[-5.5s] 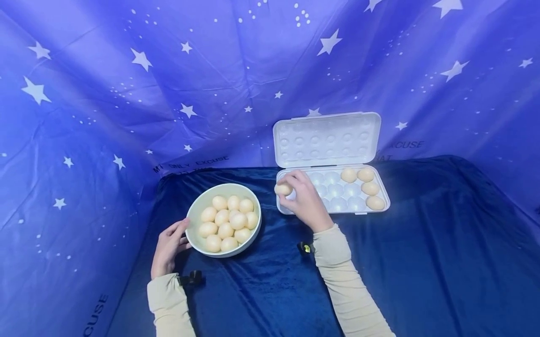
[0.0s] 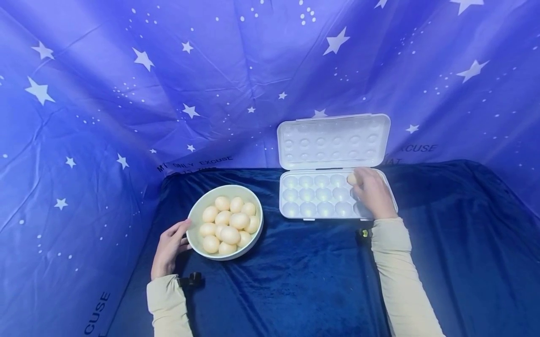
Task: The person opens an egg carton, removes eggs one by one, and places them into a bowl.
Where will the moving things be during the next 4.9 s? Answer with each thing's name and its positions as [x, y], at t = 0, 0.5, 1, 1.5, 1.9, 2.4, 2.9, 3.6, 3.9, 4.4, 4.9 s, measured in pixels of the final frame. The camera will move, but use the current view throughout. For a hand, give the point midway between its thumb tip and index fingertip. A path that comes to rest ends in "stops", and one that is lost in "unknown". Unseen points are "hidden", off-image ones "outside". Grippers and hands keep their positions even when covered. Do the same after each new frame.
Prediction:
cream egg: [354, 179] [354, 178] [354, 179] [356, 176] [354, 177] [327, 185] [311, 192] [266, 203] [254, 217] [247, 226] [242, 223]
right hand: [363, 180] [365, 177] [363, 178] [362, 177] [358, 179] [331, 186] [316, 195] [269, 206] [257, 218] [248, 227] [244, 224]

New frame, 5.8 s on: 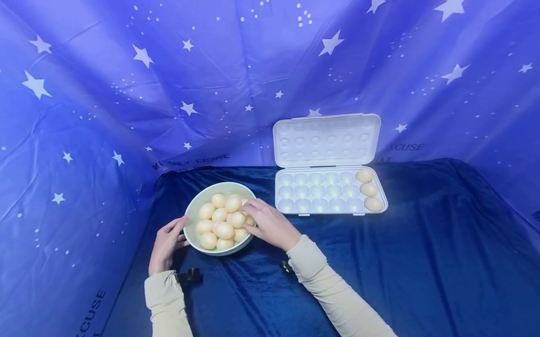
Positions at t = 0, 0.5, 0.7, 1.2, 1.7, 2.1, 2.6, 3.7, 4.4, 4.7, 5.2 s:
cream egg: [373, 204] [373, 204] [373, 204] [373, 204] [373, 204] hidden hidden [373, 204] [372, 197] [362, 196] [333, 195]
right hand: [247, 219] [265, 217] [275, 215] [301, 210] [328, 206] [347, 200] [370, 199] [378, 200] [377, 195] [367, 195] [337, 193]

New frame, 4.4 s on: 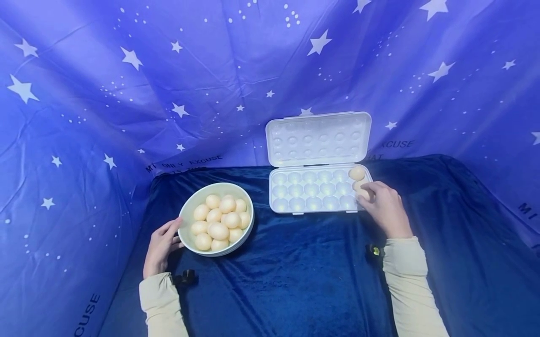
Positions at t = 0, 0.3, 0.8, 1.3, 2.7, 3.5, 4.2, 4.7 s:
cream egg: [364, 195] [354, 193] [326, 193] [297, 197] [238, 218] [236, 222] stops
right hand: [369, 192] [358, 192] [329, 191] [298, 196] [237, 219] [236, 222] [261, 211] [290, 201]

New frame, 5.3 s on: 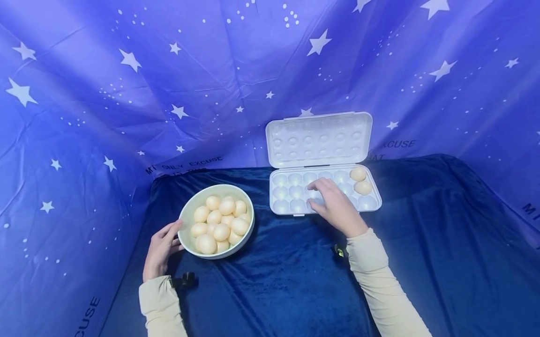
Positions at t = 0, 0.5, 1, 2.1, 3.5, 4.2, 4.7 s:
cream egg: [363, 187] hidden hidden [361, 187] [327, 184] [275, 184] [251, 191]
right hand: [316, 195] [341, 185] [360, 185] [370, 187] [332, 185] [280, 185] [254, 193]

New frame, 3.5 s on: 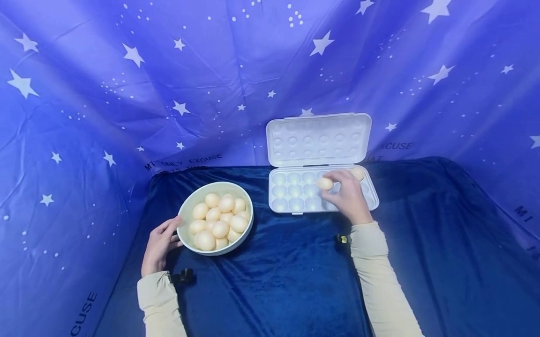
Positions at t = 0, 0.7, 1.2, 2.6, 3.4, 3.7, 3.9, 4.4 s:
cream egg: [326, 183] [274, 182] [250, 189] [232, 205] stops
right hand: [331, 184] [280, 183] [254, 191] [233, 204] [270, 192] [284, 190] [294, 188] [319, 182]

